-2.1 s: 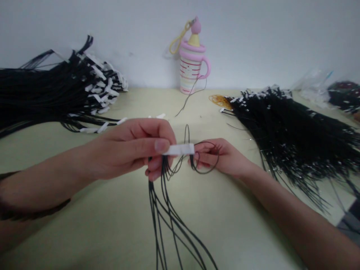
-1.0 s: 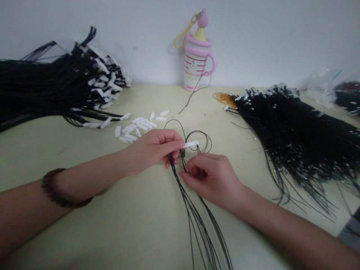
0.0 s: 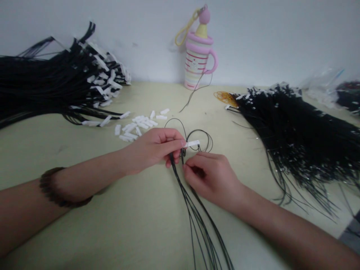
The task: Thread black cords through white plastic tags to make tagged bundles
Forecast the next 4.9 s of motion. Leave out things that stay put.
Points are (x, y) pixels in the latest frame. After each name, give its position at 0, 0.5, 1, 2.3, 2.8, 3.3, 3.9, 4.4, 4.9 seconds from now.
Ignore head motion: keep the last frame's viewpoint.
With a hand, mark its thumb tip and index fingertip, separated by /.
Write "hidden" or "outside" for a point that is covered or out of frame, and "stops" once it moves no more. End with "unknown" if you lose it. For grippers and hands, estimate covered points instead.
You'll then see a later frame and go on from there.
black cord bundle with white plastic tags: (185, 149) (182, 146) (181, 145) (180, 142) (180, 141) (181, 146) (183, 150) stops
left hand: (187, 144)/(184, 152) (185, 141)/(182, 149) (184, 140)/(179, 146) (182, 136)/(177, 143) (182, 136)/(177, 143) (184, 142)/(180, 149) (186, 146)/(182, 152) stops
right hand: (188, 169)/(190, 177) (215, 165)/(206, 159) (331, 80)/(318, 83) (206, 156)/(211, 168) (208, 157)/(212, 168) (201, 155)/(202, 160) (200, 153)/(197, 160) stops

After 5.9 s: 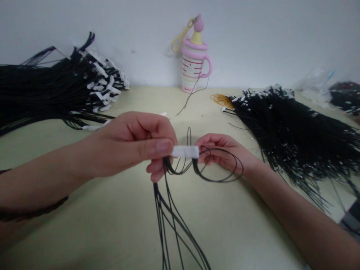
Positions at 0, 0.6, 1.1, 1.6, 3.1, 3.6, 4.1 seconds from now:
black cord bundle with white plastic tags: (174, 156) (182, 150) (181, 148) (178, 146) stops
left hand: (178, 148)/(172, 157) (184, 146)/(179, 154) (184, 143)/(180, 152) (181, 140)/(176, 151) stops
right hand: (203, 150)/(196, 147) (199, 157)/(203, 165) (186, 170)/(186, 173) (206, 158)/(201, 154) (195, 154)/(199, 165) (194, 153)/(195, 155) (194, 153)/(195, 156)

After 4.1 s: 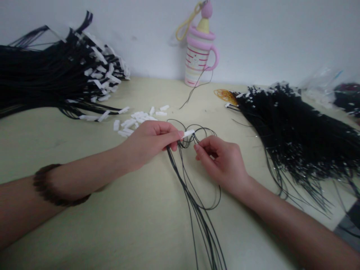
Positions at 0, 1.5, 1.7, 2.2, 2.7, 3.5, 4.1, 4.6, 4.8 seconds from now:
black cord bundle with white plastic tags: (182, 140) (183, 141) (173, 122) (188, 180) (184, 144) (181, 137) stops
left hand: (184, 134)/(178, 146) (185, 136)/(181, 145) (175, 118)/(171, 127) (189, 176)/(181, 184) (187, 141)/(182, 149) (182, 133)/(177, 142) (184, 135)/(178, 145) stops
right hand: (198, 149)/(198, 152) (197, 150)/(196, 152) (199, 147)/(197, 144) (213, 134)/(215, 128) (187, 173)/(188, 167) (214, 134)/(211, 127) (198, 149)/(200, 153) stops

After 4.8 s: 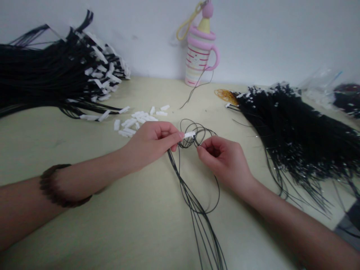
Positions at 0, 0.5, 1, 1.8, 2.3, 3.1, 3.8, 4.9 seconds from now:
black cord bundle with white plastic tags: (183, 140) (184, 142) (185, 144) (186, 175) (182, 143) (181, 135) (180, 138) (175, 132)
left hand: (185, 136)/(178, 146) (186, 138)/(180, 146) (188, 142)/(181, 149) (183, 173)/(173, 180) (185, 141)/(178, 146) (182, 131)/(181, 140) (182, 134)/(180, 143) (180, 127)/(177, 138)
right hand: (199, 149)/(201, 154) (197, 152)/(198, 157) (198, 152)/(195, 156) (205, 144)/(202, 137) (210, 145)/(198, 138) (182, 157)/(180, 166) (291, 91)/(290, 87) (203, 157)/(202, 165)

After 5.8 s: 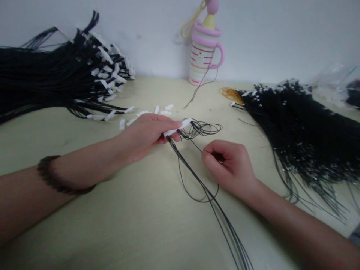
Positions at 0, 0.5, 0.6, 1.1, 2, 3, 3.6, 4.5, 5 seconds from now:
black cord bundle with white plastic tags: (180, 130) (180, 130) (180, 130) (189, 140) (192, 144) (193, 145) (201, 191) (189, 141) (186, 142)
left hand: (184, 125)/(180, 137) (184, 125)/(181, 135) (185, 125)/(181, 135) (191, 131)/(190, 146) (195, 140)/(192, 151) (197, 144)/(193, 153) (200, 177)/(191, 188) (192, 138)/(188, 149) (189, 137)/(186, 147)
right hand: (208, 156)/(207, 164) (206, 157)/(206, 165) (206, 156)/(205, 165) (199, 151)/(198, 151) (200, 153)/(195, 156) (200, 150)/(195, 153) (208, 150)/(202, 146) (184, 165)/(186, 171) (198, 171)/(192, 164)

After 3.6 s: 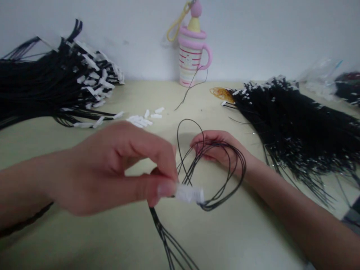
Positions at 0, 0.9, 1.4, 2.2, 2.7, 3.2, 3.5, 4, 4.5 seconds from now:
black cord bundle with white plastic tags: (181, 194) (178, 144) (176, 144) (176, 143) (175, 142) (172, 139) (170, 138) (171, 137) (176, 140)
left hand: (180, 180)/(171, 191) (181, 141)/(178, 152) (178, 139)/(176, 149) (178, 140)/(176, 150) (178, 137)/(174, 148) (175, 134)/(174, 143) (175, 132)/(172, 142) (175, 132)/(173, 142) (177, 136)/(174, 147)
right hand: (197, 152)/(192, 148) (174, 168)/(177, 174) (188, 172)/(182, 166) (179, 166)/(181, 174) (291, 93)/(279, 110) (254, 102)/(254, 88) (194, 155)/(193, 162) (193, 154)/(192, 162) (190, 156)/(192, 164)

